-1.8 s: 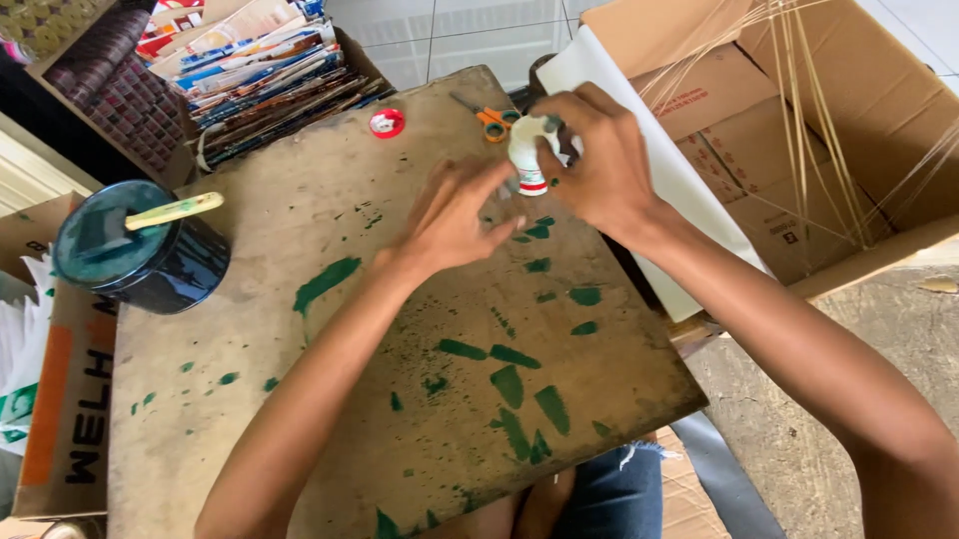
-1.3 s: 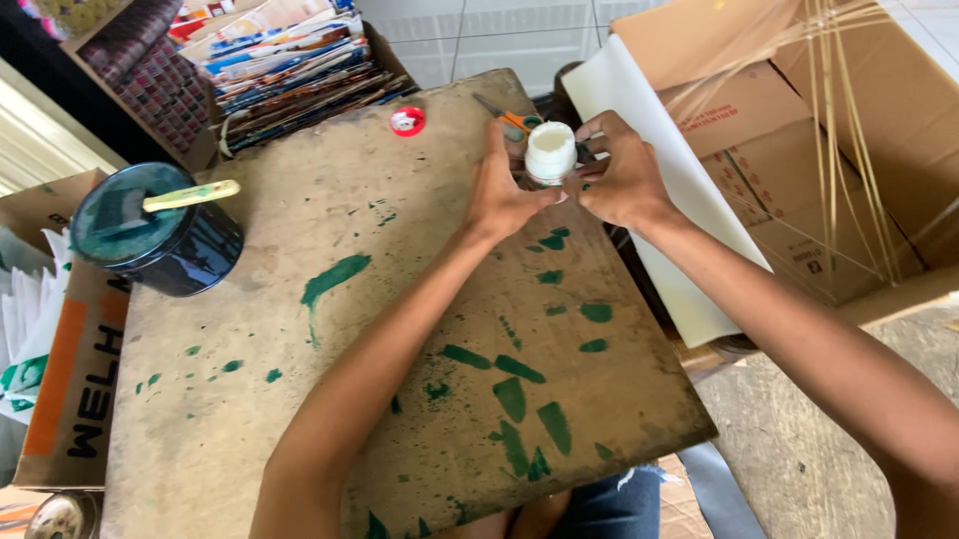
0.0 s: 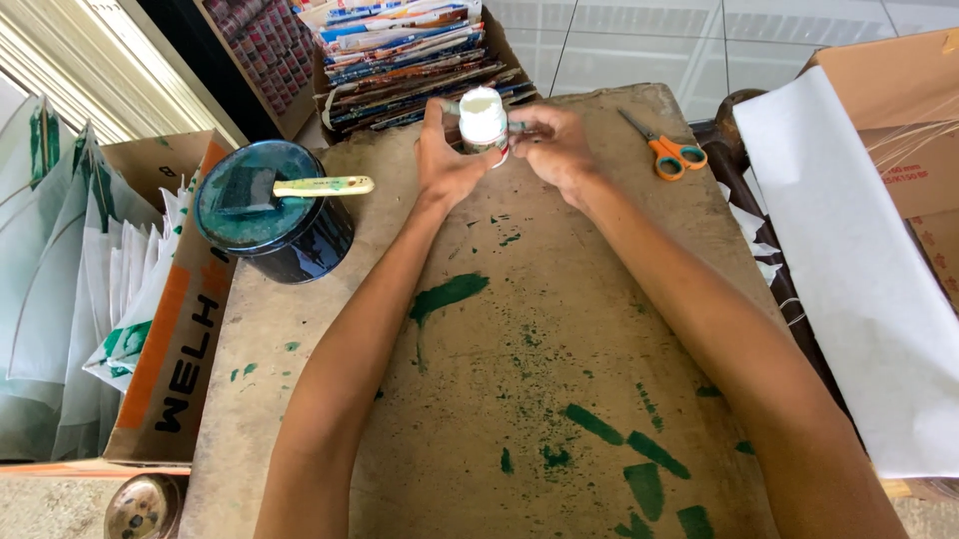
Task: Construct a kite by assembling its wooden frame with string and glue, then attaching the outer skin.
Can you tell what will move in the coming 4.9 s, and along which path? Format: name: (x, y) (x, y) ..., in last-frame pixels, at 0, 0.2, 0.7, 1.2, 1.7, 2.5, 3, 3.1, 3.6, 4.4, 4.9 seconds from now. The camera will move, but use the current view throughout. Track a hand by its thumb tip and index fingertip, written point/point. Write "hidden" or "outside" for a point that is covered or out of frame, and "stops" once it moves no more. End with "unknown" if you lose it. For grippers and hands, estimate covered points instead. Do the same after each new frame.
translucent white paper sheet: (854, 269) (854, 269) (854, 269) (854, 269) (854, 269) (854, 269) (863, 313) (868, 316) (867, 304) (882, 303) (866, 295)
left hand: (505, 145)/(464, 115) (502, 155)/(463, 111) (654, 180)/(663, 159) (774, 213)/(790, 190) (769, 233)/(782, 220) (767, 230)/(790, 209) (784, 225)/(807, 212) (784, 219)/(808, 204) (805, 221)/(827, 198) (828, 209)/(853, 200) (789, 147)/(801, 167)
right hand: (516, 155)/(505, 119) (519, 157)/(508, 117) (691, 195)/(682, 170) (790, 257)/(808, 227) (796, 275)/(804, 238) (795, 271)/(797, 238) (815, 260)/(826, 234) (806, 253)/(834, 245) (843, 261)/(871, 230) (832, 248)/(884, 235) (862, 268)/(885, 246)

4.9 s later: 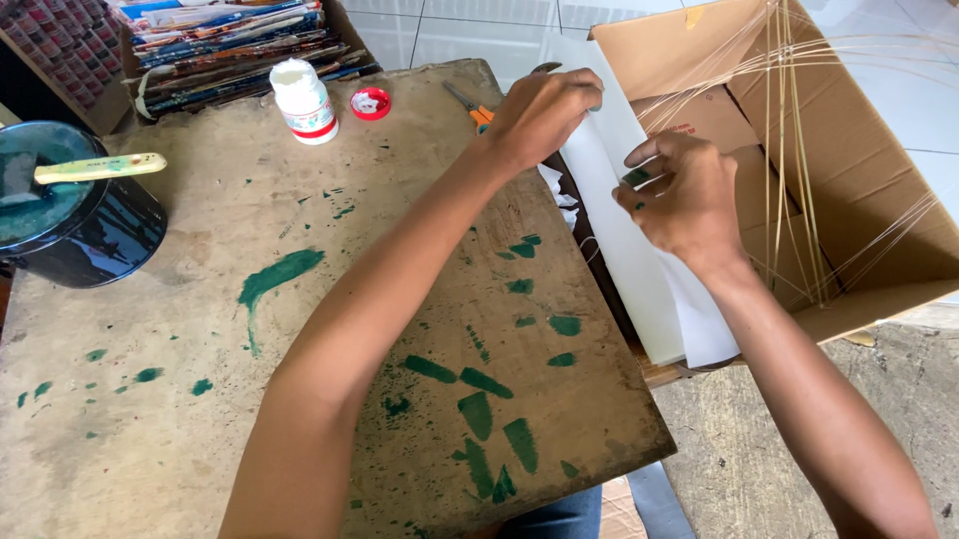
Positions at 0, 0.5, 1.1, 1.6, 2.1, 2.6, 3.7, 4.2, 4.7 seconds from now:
translucent white paper sheet: (629, 217) (635, 185) (630, 182) (628, 195) (594, 217) (555, 220) (423, 320) (398, 325) (408, 347)
left hand: (567, 102)/(577, 118) (569, 82)/(567, 88) (551, 73)/(544, 85) (534, 84)/(532, 108) (452, 121)/(469, 115) (392, 88)/(413, 77) (179, 269)/(184, 272) (108, 268)/(147, 271) (179, 263)/(179, 246)
right hand: (616, 193)/(626, 172) (675, 276)/(644, 205) (663, 303)/(623, 248) (643, 306)/(612, 246) (540, 341)/(523, 311) (483, 352)/(471, 309) (181, 531)/(166, 511) (128, 494)/(112, 479) (291, 347)/(278, 294)

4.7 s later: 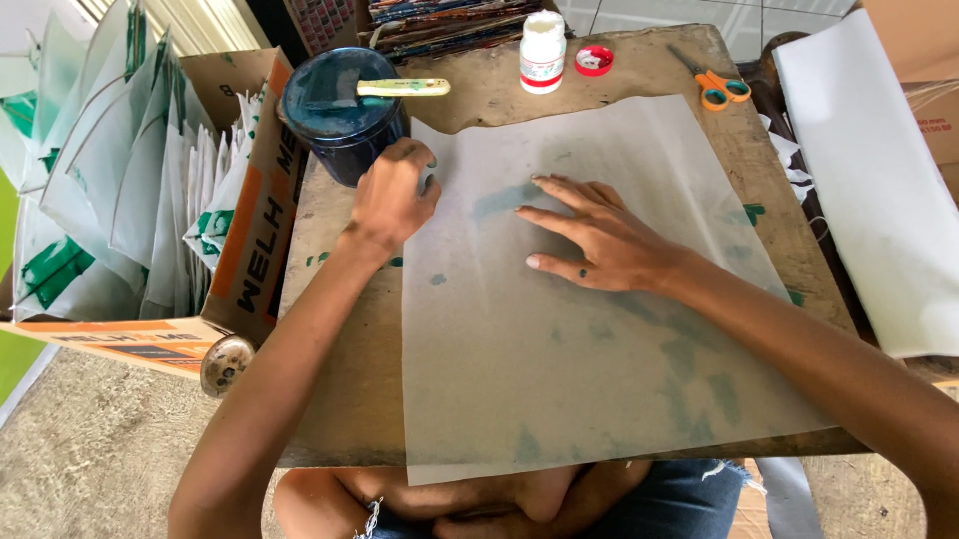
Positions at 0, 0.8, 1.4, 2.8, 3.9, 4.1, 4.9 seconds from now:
translucent white paper sheet: (587, 296) (575, 295) (574, 279) (579, 271) stops
dark blue paint can with brush on lid: (345, 114) (345, 114) (345, 114) (341, 89) (342, 88) (340, 92) (339, 96)
left hand: (427, 182)/(430, 168) (415, 184)/(424, 171) (408, 175)/(397, 172) (371, 131)/(290, 87) (360, 154)/(272, 93) (358, 154)/(280, 95) (360, 159)/(291, 109)
right hand: (532, 261)/(521, 215) (518, 276)/(507, 229) (519, 273)/(508, 226) (377, 124)/(381, 79) (368, 130)/(373, 85) (367, 134)/(368, 86) (380, 141)/(381, 69)

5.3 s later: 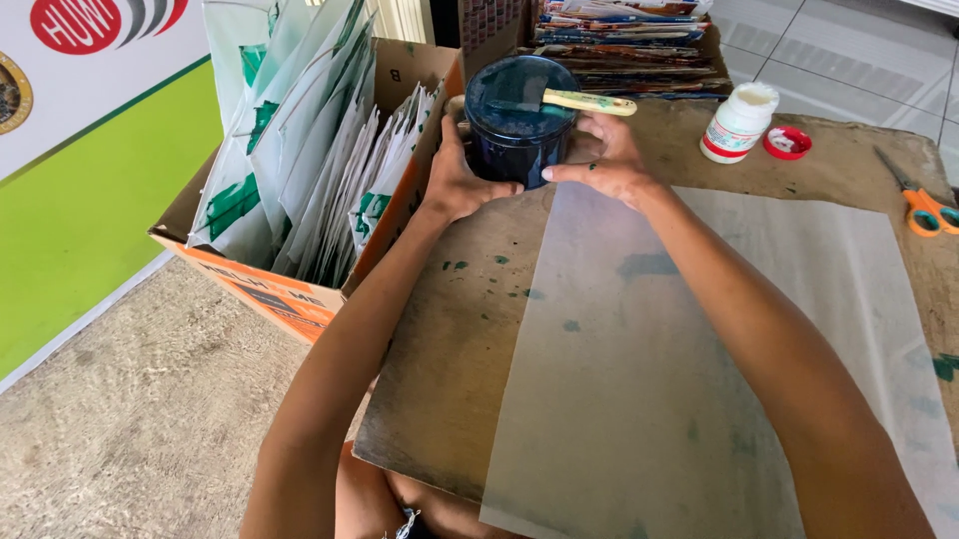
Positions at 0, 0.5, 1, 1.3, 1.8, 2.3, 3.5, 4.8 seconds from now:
translucent white paper sheet: (697, 352) (697, 352) (684, 367) (683, 363) (672, 359) (680, 361) (684, 361) (667, 342)
left hand: (521, 188)/(468, 119) (577, 211)/(576, 186) (719, 303)/(707, 230) (712, 301)/(703, 227) (700, 300)/(688, 228) (680, 294)/(670, 224) (653, 234)/(624, 182) (659, 310)/(653, 228)
right hand: (546, 178)/(573, 108) (667, 206)/(665, 173) (785, 291)/(800, 244) (784, 295)/(798, 247) (774, 294)/(787, 248) (772, 297)/(786, 248) (770, 297)/(785, 247) (755, 293)/(772, 237)

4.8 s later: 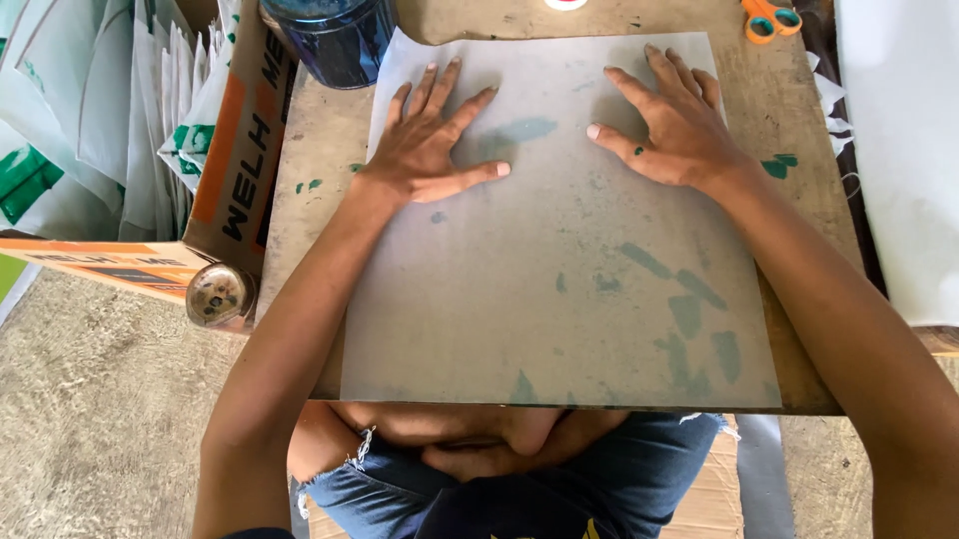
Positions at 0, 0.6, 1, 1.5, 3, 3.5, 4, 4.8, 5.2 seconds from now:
left hand: (508, 171)/(493, 88) (504, 174)/(487, 86) (516, 211)/(507, 104) (514, 209)/(507, 107) (511, 230)/(510, 118) (507, 224)/(500, 112) (506, 222)/(500, 110) (511, 219)/(497, 104) (488, 198)/(468, 94)
right hand: (594, 130)/(608, 70) (586, 141)/(596, 83) (552, 193)/(549, 119) (551, 193)/(550, 118) (553, 195)/(551, 119) (553, 195)/(551, 117) (554, 194)/(550, 116) (552, 196)/(556, 113) (560, 189)/(565, 106)

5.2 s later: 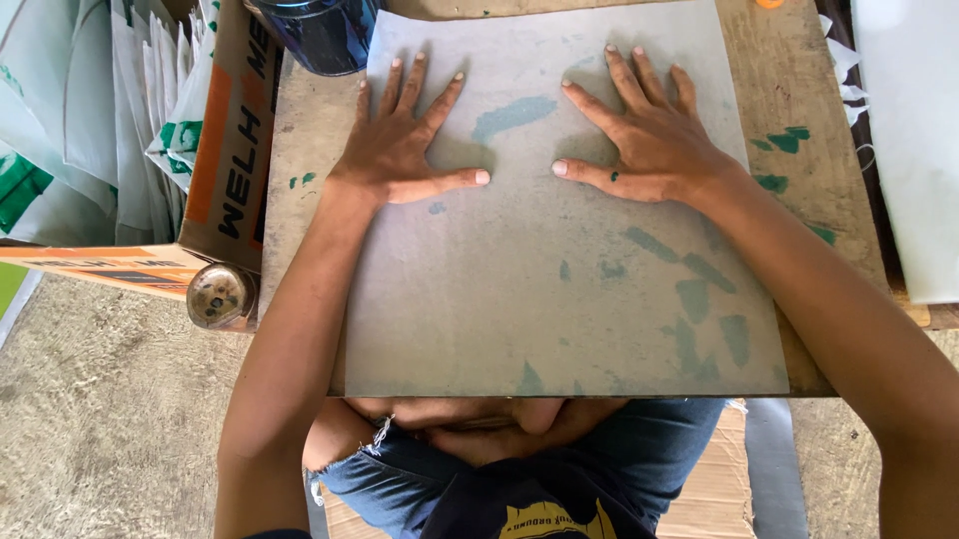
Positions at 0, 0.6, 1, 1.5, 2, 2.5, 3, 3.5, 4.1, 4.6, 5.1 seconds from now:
translucent white paper sheet: (554, 192) (556, 196) (556, 196) (555, 200) (556, 202) (555, 204) (559, 201) (561, 199) (558, 202) (550, 221) (550, 221)
left hand: (488, 182)/(462, 72) (562, 228)/(533, 104) (550, 242)/(533, 114) (547, 249)/(524, 111) (547, 250)/(524, 109) (548, 249)/(525, 109) (569, 198)/(551, 86) (514, 147)/(482, 54) (550, 205)/(543, 92) (561, 128)/(554, 104) outside
right hand: (562, 170)/(564, 81) (553, 162)/(548, 96) (551, 167)/(550, 95) (530, 193)/(541, 106) (591, 130)/(613, 50) (591, 137)/(611, 53) (566, 182)/(586, 99) (571, 179)/(590, 96) (559, 242)/(560, 150) (613, 166)/(613, 133) outside

